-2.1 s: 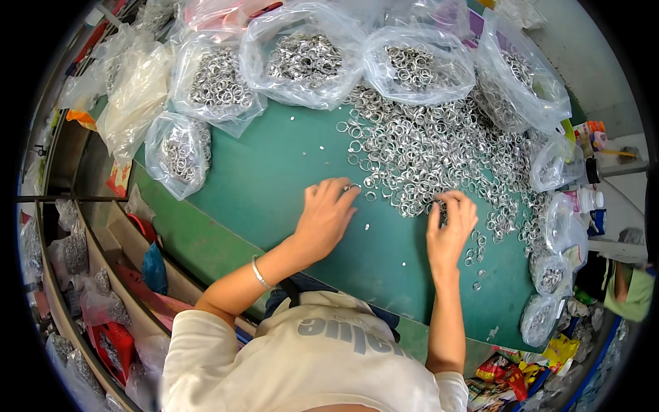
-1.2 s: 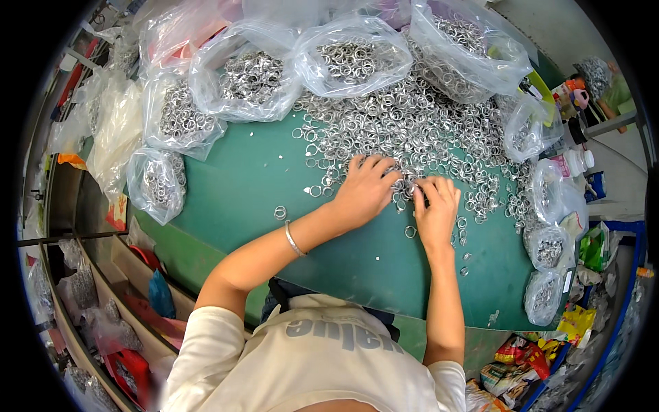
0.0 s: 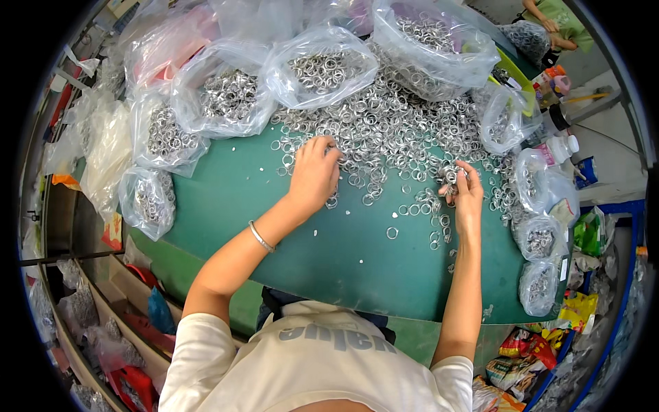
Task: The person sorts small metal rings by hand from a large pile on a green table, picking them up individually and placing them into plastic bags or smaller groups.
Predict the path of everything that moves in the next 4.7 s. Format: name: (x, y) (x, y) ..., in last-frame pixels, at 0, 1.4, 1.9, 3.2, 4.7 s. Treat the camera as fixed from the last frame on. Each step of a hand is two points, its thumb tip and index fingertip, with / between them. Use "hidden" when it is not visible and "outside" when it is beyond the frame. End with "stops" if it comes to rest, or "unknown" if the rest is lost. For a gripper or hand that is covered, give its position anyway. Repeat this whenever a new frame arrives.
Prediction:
handful of silver rings: (450, 179) (376, 185) (422, 186) (390, 177) (429, 173)
left hand: (335, 166)/(338, 157) (356, 196)/(371, 172) (360, 178)/(371, 169) (340, 192)/(342, 147) (336, 143)/(342, 121)
right hand: (457, 172)/(455, 161) (377, 198)/(385, 176) (432, 167)/(424, 165) (373, 190)/(390, 149) (432, 166)/(432, 149)

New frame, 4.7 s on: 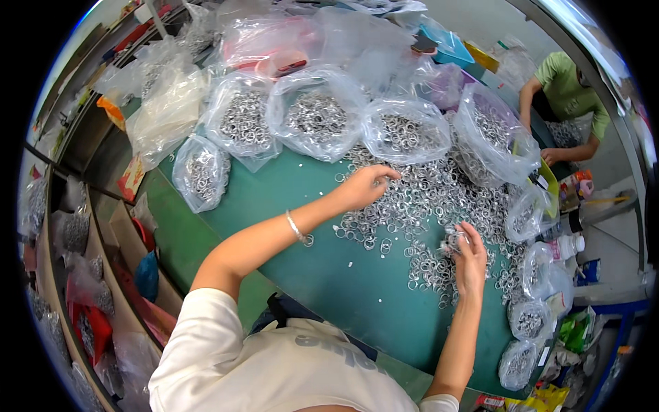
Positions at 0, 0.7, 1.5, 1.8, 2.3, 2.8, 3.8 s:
handful of silver rings: (453, 242) (420, 238) (407, 226) (437, 233) (426, 230) (417, 255) (428, 251)
left hand: (388, 193)/(398, 177) (372, 221)/(382, 206) (380, 188)/(386, 175) (383, 190)/(396, 177) (377, 197)/(392, 182) (368, 200)/(379, 186) (384, 255)/(388, 246)
right hand: (460, 237)/(462, 223) (416, 236)/(419, 229) (399, 234)/(402, 221) (435, 239)/(439, 228) (414, 221)/(435, 202) (408, 262)/(417, 248) (423, 254)/(427, 246)

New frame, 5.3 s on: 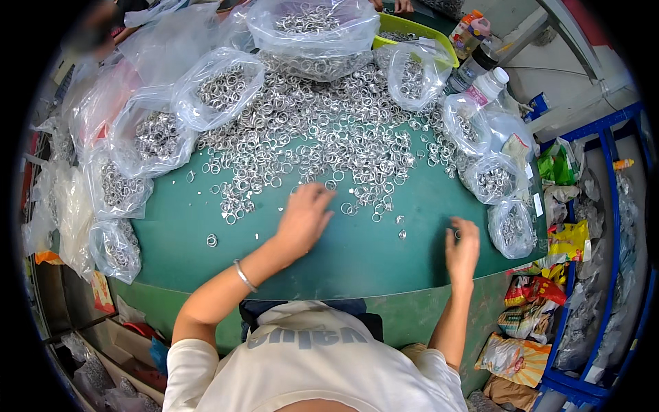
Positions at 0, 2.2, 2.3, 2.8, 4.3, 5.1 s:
handful of silver rings: hidden (370, 182) (371, 187) (359, 189) (400, 175) (374, 168)
left hand: (329, 215)/(334, 192) (358, 186)/(364, 169) (355, 188)/(366, 175) (347, 206)/(359, 172) (305, 148)/(308, 134) (327, 197)/(337, 167)
right hand: (447, 231)/(454, 221) (368, 209)/(377, 171) (368, 202)/(373, 175) (364, 205)/(371, 179) (398, 178)/(400, 168) (364, 182)/(368, 153)

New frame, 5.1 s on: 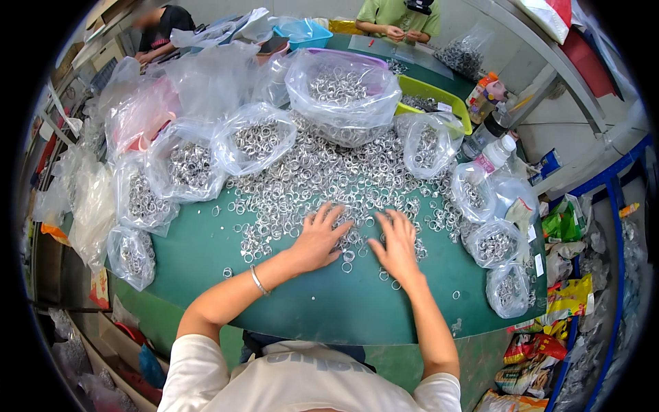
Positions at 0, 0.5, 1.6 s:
handful of silver rings: (383, 229) (403, 231) (366, 234)
left hand: (337, 251)/(350, 224) (333, 237)/(343, 221) (313, 202)/(317, 185)
right hand: (373, 240)/(379, 215) (403, 231)/(404, 225) (361, 237)/(362, 226)

